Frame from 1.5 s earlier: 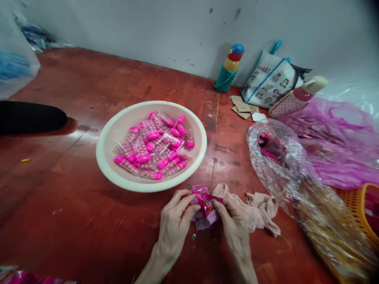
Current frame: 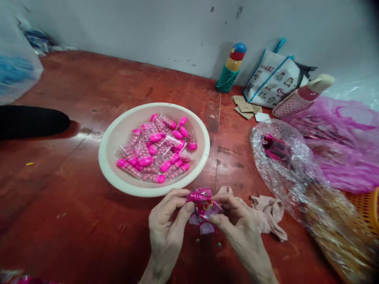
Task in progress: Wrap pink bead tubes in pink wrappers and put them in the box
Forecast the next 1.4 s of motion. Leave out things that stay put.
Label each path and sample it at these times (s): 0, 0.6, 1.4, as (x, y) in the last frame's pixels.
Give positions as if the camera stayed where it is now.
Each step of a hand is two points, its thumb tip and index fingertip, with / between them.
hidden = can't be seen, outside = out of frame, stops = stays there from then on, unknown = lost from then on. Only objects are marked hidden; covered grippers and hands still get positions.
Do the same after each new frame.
pink printed wrapper: (205, 207) (190, 202) (133, 189)
left hand: (191, 204)/(195, 209) (181, 193)/(184, 196) (119, 173)/(120, 174)
right hand: (211, 211)/(210, 204) (216, 207)/(203, 197) (186, 160)/(176, 154)

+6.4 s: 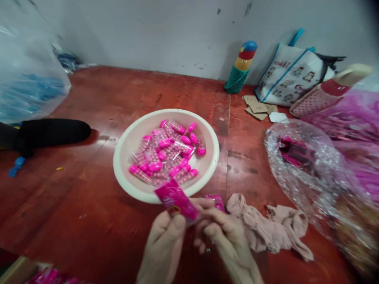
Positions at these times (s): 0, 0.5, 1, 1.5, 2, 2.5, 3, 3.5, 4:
pink printed wrapper: hidden hidden hidden (198, 236) (193, 240) (197, 244) (204, 248) (207, 240) (213, 241)
pile of pink wrappers: (216, 204) (216, 204) (212, 212) (211, 210) (210, 211) (212, 216) stops
right hand: (209, 218)/(196, 215) (231, 219)/(235, 204) (220, 225)/(212, 215) (219, 226)/(218, 212) (215, 220)/(212, 213) (223, 217)/(224, 208) (204, 244)/(204, 264) (209, 244)/(210, 256) (227, 237)/(222, 255)

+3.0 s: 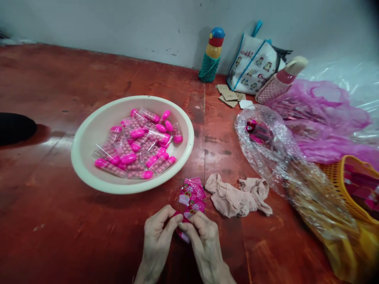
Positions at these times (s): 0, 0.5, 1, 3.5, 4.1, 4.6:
pink printed wrapper: (184, 224) (186, 217) (191, 216) (106, 177) (96, 179) (88, 179)
left hand: (179, 214)/(176, 229) (184, 213)/(183, 220) (189, 209)/(182, 203) (91, 177)/(86, 177) (74, 177)/(72, 177) (64, 177)/(67, 177)
right hand: (183, 221)/(185, 238) (188, 220)/(190, 230) (203, 210)/(200, 226) (153, 161)/(148, 152) (144, 176)/(149, 177) (158, 167)/(150, 166)

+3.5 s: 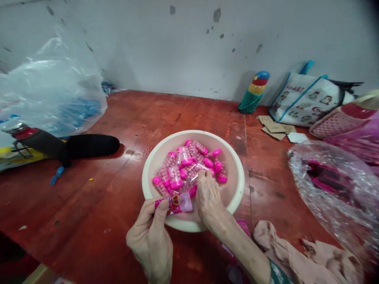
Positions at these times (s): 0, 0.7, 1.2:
pink printed wrapper: (176, 204) (169, 203) (164, 202)
left hand: (166, 201)/(164, 200) (157, 199)/(153, 198) (152, 198)/(150, 196)
right hand: (201, 190)/(196, 179) (192, 203)/(195, 205) (206, 197)/(197, 194)

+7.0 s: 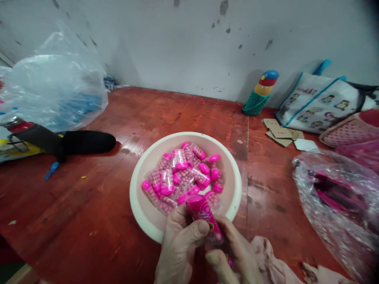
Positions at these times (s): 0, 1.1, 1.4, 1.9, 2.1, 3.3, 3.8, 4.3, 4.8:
pink printed wrapper: (205, 219) (205, 216) (211, 223) (210, 212) (212, 212) (217, 217) outside hidden hidden
pink bead tube: (208, 223) (208, 219) (213, 225) (212, 212) (213, 212) (218, 217) outside hidden hidden
left hand: (211, 220)/(205, 210) (195, 205)/(195, 203) (199, 208)/(196, 203) (203, 206)/(197, 201) (200, 205)/(198, 201) (208, 210)/(209, 208) outside/(111, 280) unknown
right hand: (211, 246)/(208, 219) (203, 227)/(203, 218) (206, 230)/(206, 220) (214, 222)/(216, 207) (215, 213)/(214, 209) (235, 221)/(238, 199) (288, 273)/(274, 239) (277, 274)/(273, 276) outside/(239, 280)

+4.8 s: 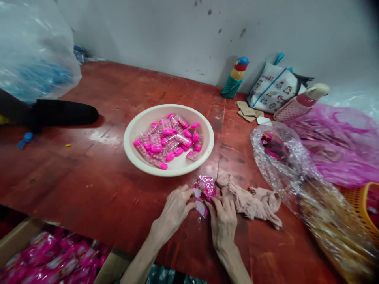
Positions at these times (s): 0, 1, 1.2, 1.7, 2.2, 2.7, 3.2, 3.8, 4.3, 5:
pink printed wrapper: hidden (202, 200) (202, 193) (191, 190) (190, 188) (197, 190) (202, 191) (199, 190) stops
pile of pink wrappers: (204, 193) (200, 187) (200, 187) (208, 191) (206, 191) (205, 182) stops
left hand: (196, 203)/(199, 200) (198, 201)/(198, 202) (196, 194)/(195, 202) (188, 185)/(189, 190) (189, 184)/(187, 189) (199, 188)/(199, 187) (205, 186)/(203, 184) (203, 183)/(201, 185) (194, 182)/(190, 183) (188, 183)/(186, 187)
right hand: (209, 202)/(209, 199) (198, 203)/(205, 197) (202, 197)/(205, 193) (209, 190)/(215, 185) (217, 186)/(213, 183) (199, 193)/(201, 205) (203, 197)/(200, 205) (202, 198)/(200, 204) (206, 193)/(205, 196) (216, 188)/(207, 194)

